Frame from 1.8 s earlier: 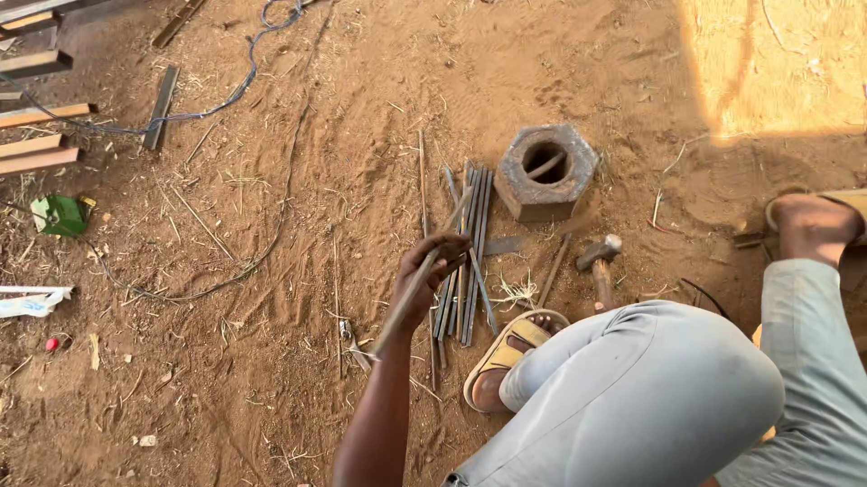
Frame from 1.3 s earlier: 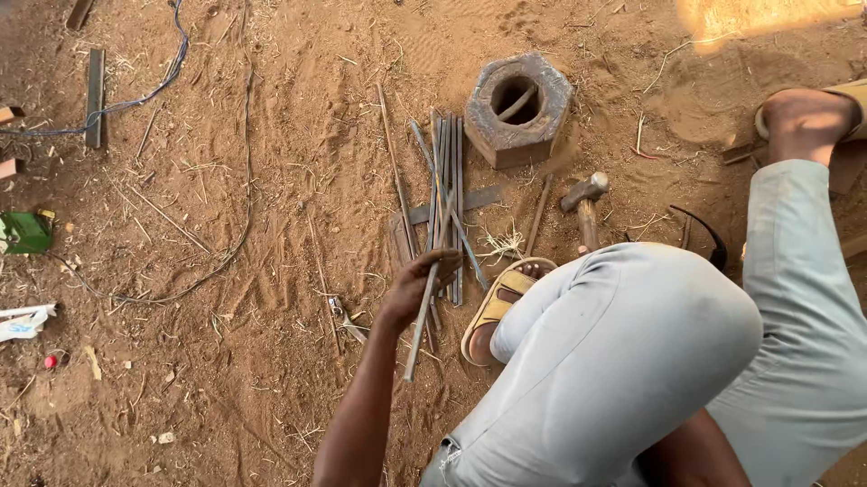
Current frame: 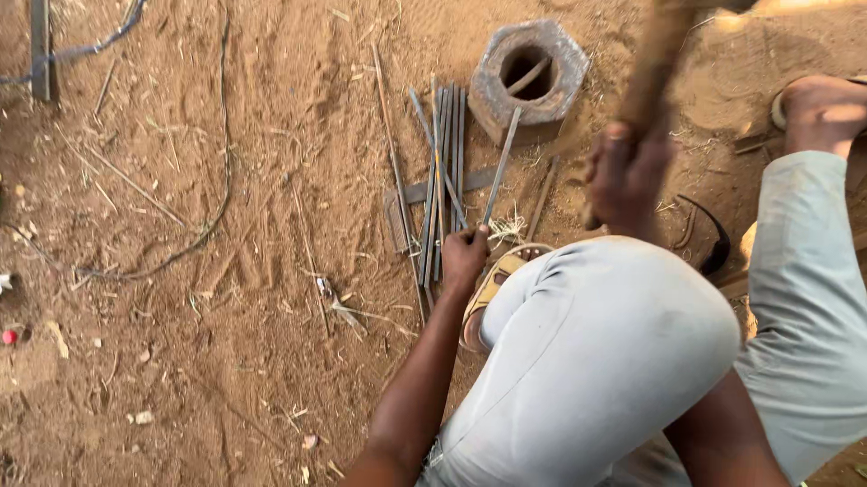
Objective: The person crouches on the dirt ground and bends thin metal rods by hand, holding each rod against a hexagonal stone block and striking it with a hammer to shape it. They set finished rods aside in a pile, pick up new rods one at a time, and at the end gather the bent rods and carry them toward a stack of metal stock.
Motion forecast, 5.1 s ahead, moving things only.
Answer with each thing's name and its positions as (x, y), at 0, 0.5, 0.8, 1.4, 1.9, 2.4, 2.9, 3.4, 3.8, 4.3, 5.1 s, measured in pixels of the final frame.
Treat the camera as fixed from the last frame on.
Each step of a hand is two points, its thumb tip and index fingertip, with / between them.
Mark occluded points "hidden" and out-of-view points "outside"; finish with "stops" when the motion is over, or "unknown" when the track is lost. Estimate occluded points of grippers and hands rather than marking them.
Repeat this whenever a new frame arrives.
thin metal rod: (497, 176) (489, 176) (489, 170) (489, 167) (492, 170) (494, 171) (492, 161) (534, 33) (531, 24) (545, 31) (545, 30)
wooden-handled hammer: (650, 74) (586, 101) (684, 62) (570, 87) (544, 119) (638, 82) (593, 150) (595, 207) (594, 207) stops
left hand: (485, 226)/(487, 241) (484, 232)/(480, 228) (480, 228)/(482, 229) (467, 223)/(478, 232) (471, 218)/(476, 230) (474, 231)/(477, 232) (474, 220)/(481, 222) (536, 63)/(550, 59) (521, 53)/(554, 48) (530, 44)/(551, 57) (542, 22)/(564, 32)
right hand: (603, 132)/(613, 122) (589, 150)/(580, 170) (670, 80)/(667, 51) (578, 134)/(577, 130) (545, 123)/(557, 133) (648, 84)/(629, 75) (810, 54)/(819, 62) (828, 80)/(843, 89) (828, 87)/(843, 95) (828, 93)/(843, 98) (828, 99)/(846, 100)

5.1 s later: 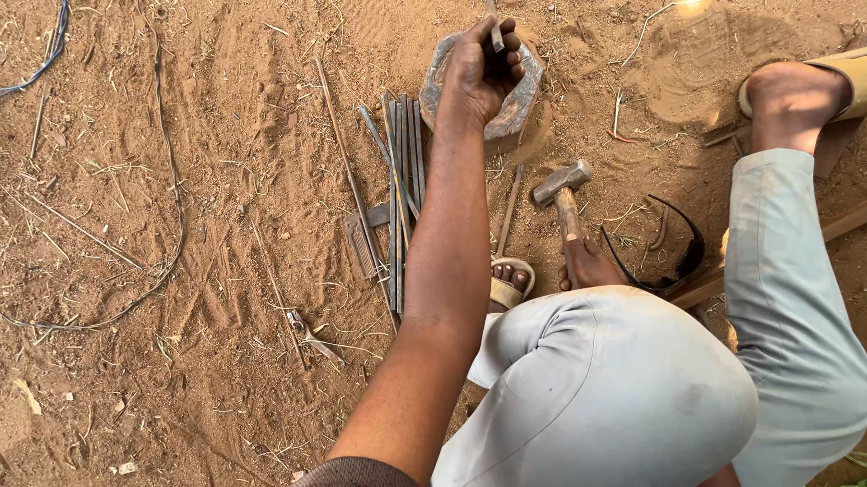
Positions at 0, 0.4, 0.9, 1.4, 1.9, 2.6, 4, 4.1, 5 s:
thin metal rod: (493, 24) (490, 47) (482, 111) (491, 138) (482, 145) (464, 47) (481, 112) (481, 113) (466, 96)
wooden-handled hammer: (568, 212) (566, 209) (569, 167) (519, 79) (525, 79) (544, 156) (565, 78) (541, 81) (531, 134)
left hand: (489, 16)/(513, 25) (496, 70)/(509, 81) (482, 197)/(483, 210) (480, 226)/(486, 249) (480, 224)/(494, 240) (464, 65)/(487, 74) (487, 209)/(486, 214) (488, 209)/(486, 215) (472, 153)/(485, 160)
right hand: (798, 72)/(817, 71) (796, 69)/(815, 66) (684, 109)/(700, 88) (519, 106)/(526, 108) (518, 107)/(530, 103) (537, 182)/(545, 193) (552, 128)/(556, 117) (533, 107)/(536, 101) (525, 164)/(532, 172)

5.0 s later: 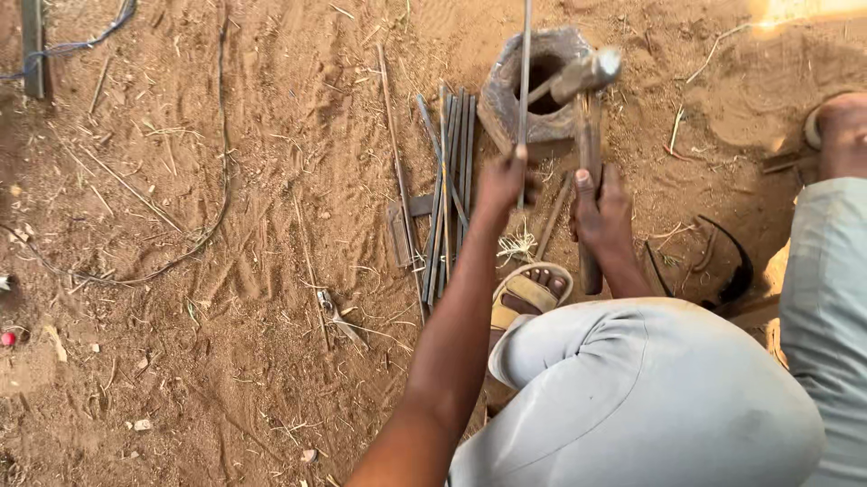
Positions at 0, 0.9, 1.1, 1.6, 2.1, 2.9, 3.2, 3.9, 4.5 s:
thin metal rod: (524, 97) (533, 44) (534, 71) (531, 109) (532, 98) (536, 131) (544, 120) (548, 46) (528, 148)
wooden-handled hammer: (589, 142) (591, 164) (591, 166) (617, 157) (592, 99) (584, 78) (621, 91) (593, 158) (614, 104)
left hand: (523, 155)/(534, 164) (518, 45)/(542, 63) (528, 80)/(544, 94) (523, 178)/(534, 208) (523, 184)/(539, 202) (514, 226)/(521, 249) (520, 209)/(539, 215) (535, 58)/(568, 71) (511, 251)/(509, 263)
right hand: (579, 171)/(584, 181) (584, 189)/(589, 201) (582, 188)/(586, 200) (606, 202)/(603, 208) (588, 132)/(587, 128) (577, 91)/(584, 105) (613, 130)/(615, 123) (586, 184)/(594, 196) (603, 156)/(602, 168)

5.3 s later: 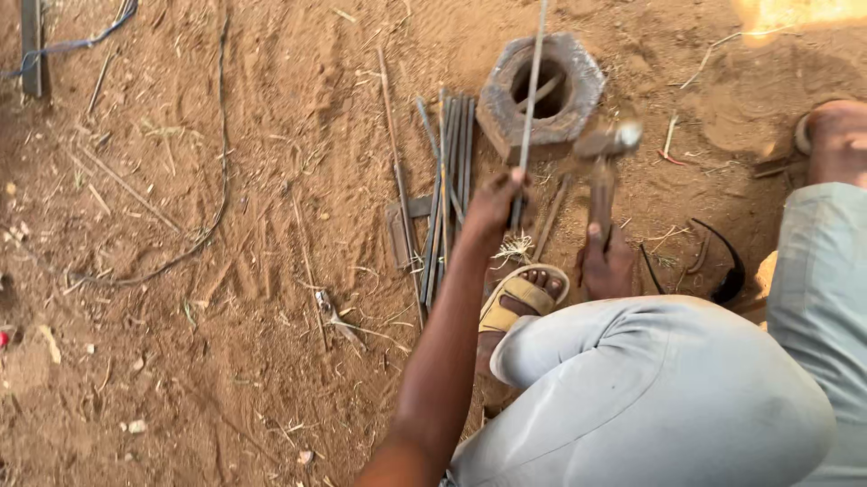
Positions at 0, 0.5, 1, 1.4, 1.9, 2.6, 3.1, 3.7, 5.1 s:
thin metal rod: (530, 108) (542, 45) (549, 29) (552, 35) (531, 138) (524, 130) (474, 176) hidden hidden
wooden-handled hammer: (601, 189) (600, 215) (601, 216) (601, 215) (624, 158) (597, 144) (609, 227) (621, 229) (621, 229)
left hand: (515, 180)/(526, 187) (544, 71)/(560, 70) (535, 37)/(553, 60) (551, 37)/(565, 58) (508, 246)/(506, 240) (520, 218)/(518, 220) (482, 221)/(477, 221) (450, 232)/(409, 224) (459, 227)/(407, 215)
right hand: (602, 215)/(597, 228) (681, 191)/(676, 207) (601, 234)/(601, 250) (583, 248)/(584, 264) (607, 211)/(599, 221) (606, 158)/(604, 158) (598, 256)/(602, 253) (637, 328)/(662, 321) outside

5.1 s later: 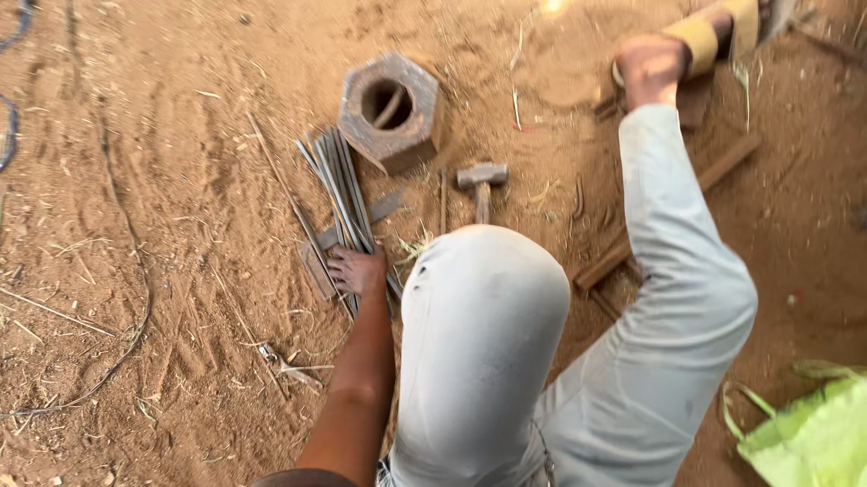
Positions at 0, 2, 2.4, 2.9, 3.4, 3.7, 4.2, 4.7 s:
bundle of metal rods: (348, 216) (336, 279) (336, 279) (348, 219) (350, 219) stops
left hand: (380, 243)/(330, 249) outside outside (393, 231)/(335, 236) (379, 241)/(336, 239) (375, 246)/(337, 237) (378, 243)/(332, 245) (378, 242)/(347, 246)
right hand: (705, 73)/(698, 63) (610, 46)/(616, 49) (606, 45)/(613, 47) (581, 83)/(589, 80) (533, 238)/(533, 233) (536, 239)/(535, 235) stops

